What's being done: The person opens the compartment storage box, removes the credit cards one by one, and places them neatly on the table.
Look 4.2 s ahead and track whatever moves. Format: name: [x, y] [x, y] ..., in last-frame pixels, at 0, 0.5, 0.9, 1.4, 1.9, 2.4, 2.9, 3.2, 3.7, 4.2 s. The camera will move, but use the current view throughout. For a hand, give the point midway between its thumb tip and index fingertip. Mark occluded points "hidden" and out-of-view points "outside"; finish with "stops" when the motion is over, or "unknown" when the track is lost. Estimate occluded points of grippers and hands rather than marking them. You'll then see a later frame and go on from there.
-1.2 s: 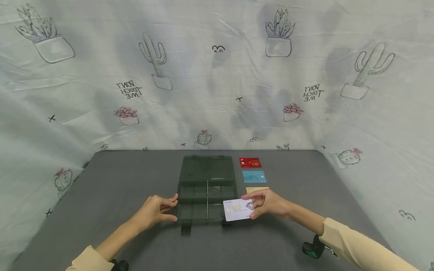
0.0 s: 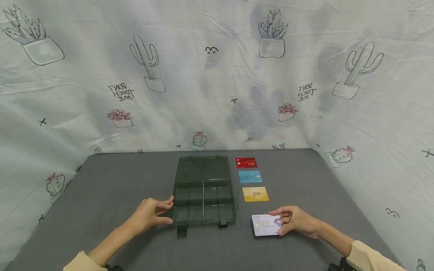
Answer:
pale lilac credit card: [267, 224] [269, 221] [266, 219] [263, 216] stops
right hand: [272, 226] [275, 223] [271, 221] [269, 219] [268, 218] [265, 219] [264, 222] [265, 222] stops

